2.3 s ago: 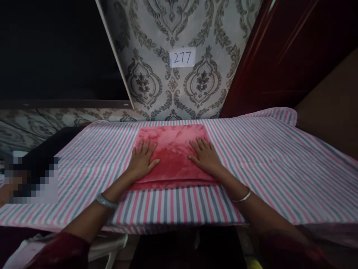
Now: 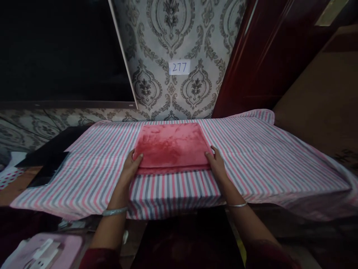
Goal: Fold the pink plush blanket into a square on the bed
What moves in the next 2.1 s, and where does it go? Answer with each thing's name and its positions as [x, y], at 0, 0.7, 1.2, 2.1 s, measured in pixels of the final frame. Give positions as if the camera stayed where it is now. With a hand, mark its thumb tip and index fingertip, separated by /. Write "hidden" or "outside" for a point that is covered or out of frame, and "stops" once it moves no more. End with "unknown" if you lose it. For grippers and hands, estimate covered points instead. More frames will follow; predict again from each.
pink plush blanket: [172, 147] [172, 158] stops
left hand: [143, 152]/[140, 149] [135, 163]/[127, 153] [162, 163]/[163, 151] [161, 151]/[161, 142]
right hand: [206, 151]/[210, 146] [206, 158]/[205, 146] [167, 162]/[165, 151] [186, 144]/[187, 135]

